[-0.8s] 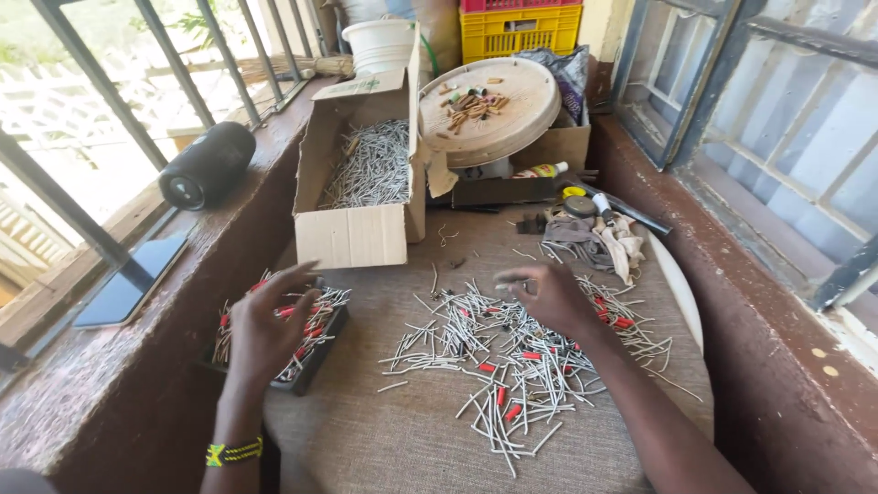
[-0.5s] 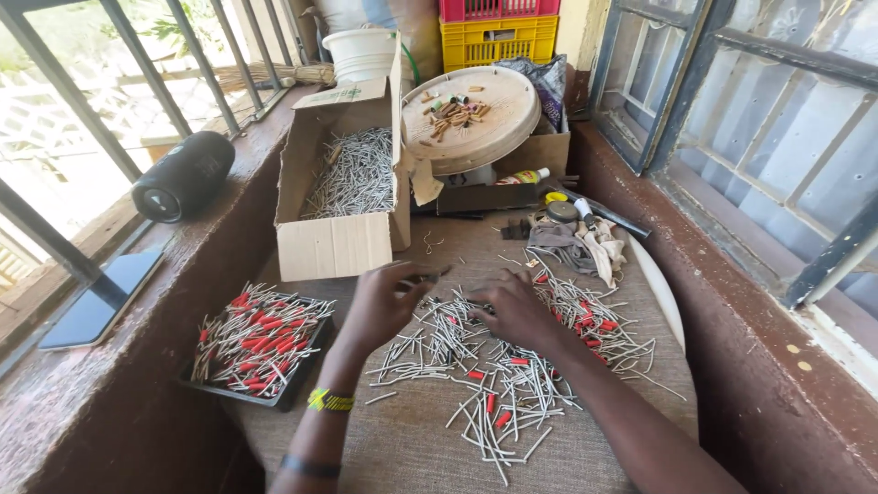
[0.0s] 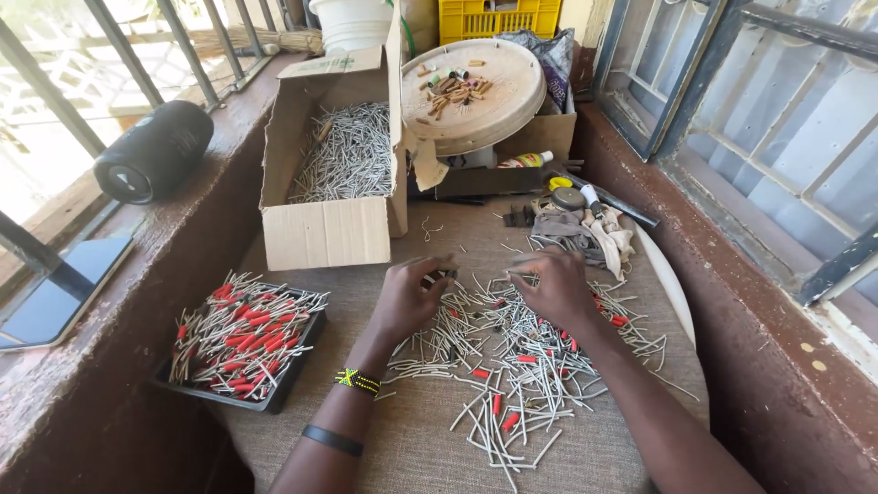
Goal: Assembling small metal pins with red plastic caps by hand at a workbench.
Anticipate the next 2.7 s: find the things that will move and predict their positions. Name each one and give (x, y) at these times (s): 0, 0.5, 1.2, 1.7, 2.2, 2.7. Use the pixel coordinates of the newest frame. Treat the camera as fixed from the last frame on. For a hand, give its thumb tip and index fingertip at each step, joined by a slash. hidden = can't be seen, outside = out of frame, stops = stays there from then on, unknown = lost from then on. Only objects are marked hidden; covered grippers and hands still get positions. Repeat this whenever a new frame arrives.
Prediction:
left hand: (452, 278)/(457, 263) (454, 275)/(459, 262) (447, 255)/(449, 239) (451, 257)/(453, 240) (454, 258)/(455, 241) (455, 263)/(459, 244)
right hand: (511, 277)/(507, 273) (479, 285)/(482, 291) (479, 260)/(472, 251) (475, 265)/(469, 257) (478, 261)/(474, 246) (474, 260)/(479, 244)

